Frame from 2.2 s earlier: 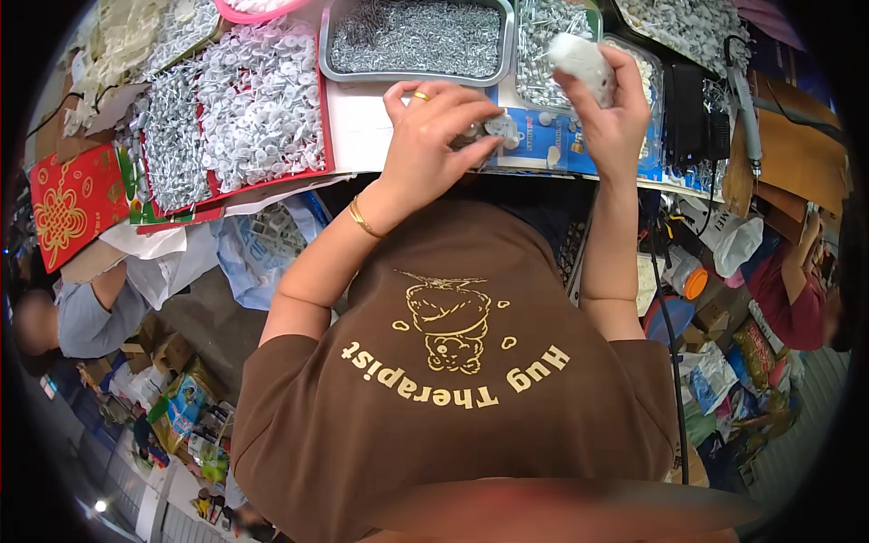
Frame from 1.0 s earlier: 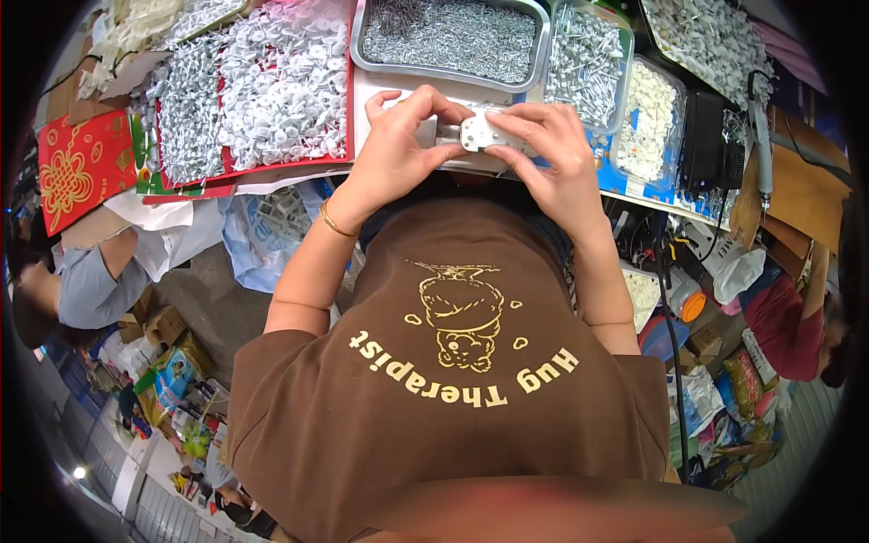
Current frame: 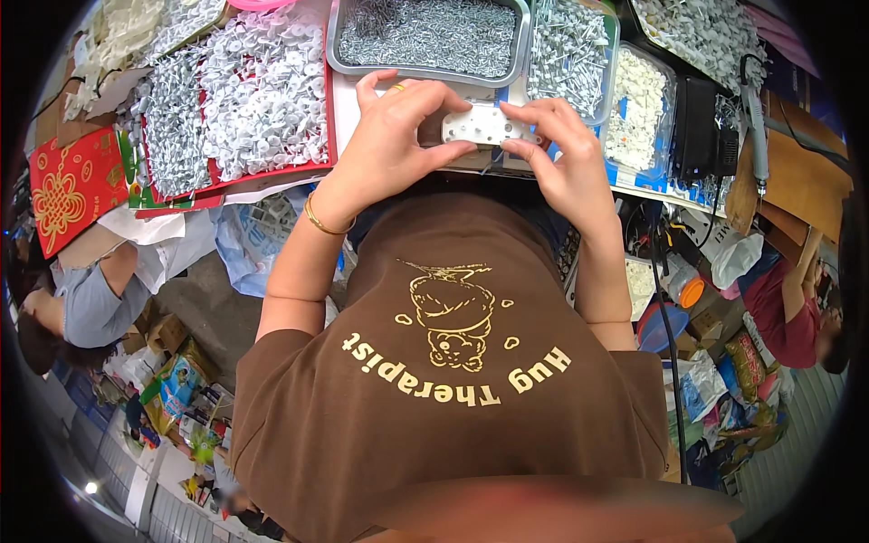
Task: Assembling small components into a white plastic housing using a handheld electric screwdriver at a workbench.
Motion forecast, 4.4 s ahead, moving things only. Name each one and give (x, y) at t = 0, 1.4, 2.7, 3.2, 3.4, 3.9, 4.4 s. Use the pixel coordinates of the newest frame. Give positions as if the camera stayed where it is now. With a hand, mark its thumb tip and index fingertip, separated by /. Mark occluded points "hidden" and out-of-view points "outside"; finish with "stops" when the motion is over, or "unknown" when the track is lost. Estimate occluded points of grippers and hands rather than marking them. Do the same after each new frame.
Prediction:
left hand: (461, 151)/(460, 110) (463, 154)/(465, 112) (462, 143)/(458, 115) (445, 140)/(455, 115) (445, 138)/(454, 112) (471, 140)/(449, 115) (447, 139)/(457, 111)
right hand: (513, 145)/(508, 109) (515, 145)/(510, 108) (519, 148)/(518, 110) (485, 185)/(500, 159) (479, 182)/(494, 164) (529, 135)/(531, 126) (614, 105)/(622, 105)

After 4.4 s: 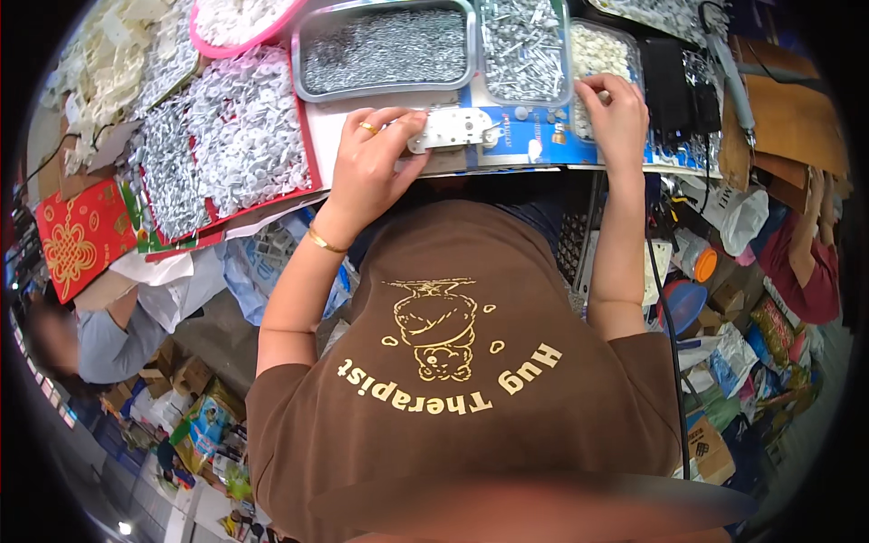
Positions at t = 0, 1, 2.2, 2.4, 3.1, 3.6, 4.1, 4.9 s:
left hand: (420, 148)/(421, 119) (389, 81)/(387, 79) (391, 60)/(388, 58) (383, 73)/(385, 65) (395, 100)/(391, 98) (389, 56)/(386, 55) (460, 149)/(452, 139) (437, 153)/(449, 145)
right hand: (580, 84)/(589, 83) (501, 134)/(501, 117) (460, 93)/(461, 85) (435, 59)/(441, 49) (454, 43)/(455, 42) (489, 117)/(488, 109) (503, 172)/(489, 184) (754, 115)/(760, 112)

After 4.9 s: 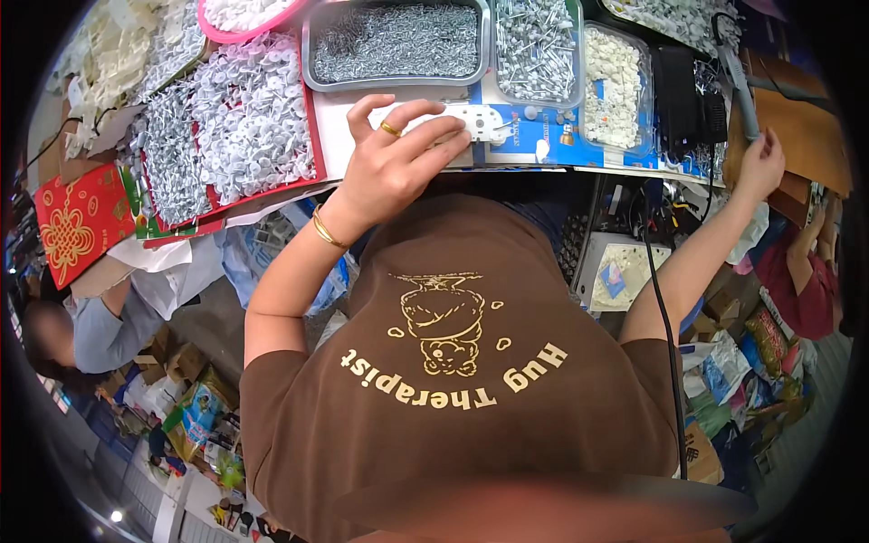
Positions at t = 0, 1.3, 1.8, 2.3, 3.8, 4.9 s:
white plastic housing cover with holes: (472, 124) (462, 124) hidden hidden (489, 121) (447, 130)
grey electric screwdriver: (740, 92) (688, 34) (696, 70) (691, 116) (626, 90) (504, 72)
left hand: (446, 148)/(459, 140) (426, 52)/(415, 53) (497, 126)/(492, 119) (503, 141)/(494, 134) (485, 139)/(482, 100) (448, 144)/(426, 120)
right hand: (762, 130)/(768, 127) (697, 23)/outside (782, 80)/(618, 16) (710, 130)/(545, 35) (558, 92)/(503, 67) (390, 124)/(373, 80)

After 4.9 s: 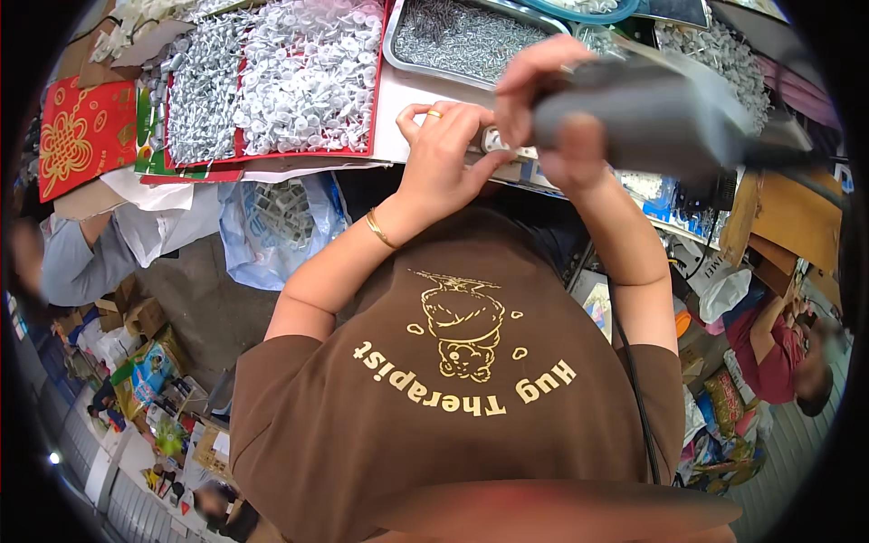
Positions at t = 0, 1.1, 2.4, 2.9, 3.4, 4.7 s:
grey electric screwdriver: (638, 119) (573, 112) (744, 168) stops
left hand: (505, 155)/(494, 126) (466, 154)/(471, 120) (229, 194)/(227, 196) (293, 126)/(294, 142) (413, 106)/(401, 107) outside
right hand: (580, 128)/(503, 75) (541, 149)/(547, 102) (633, 265)/(635, 273) (701, 215)/(699, 210) (661, 195)/(668, 196) (737, 188)/(725, 180)

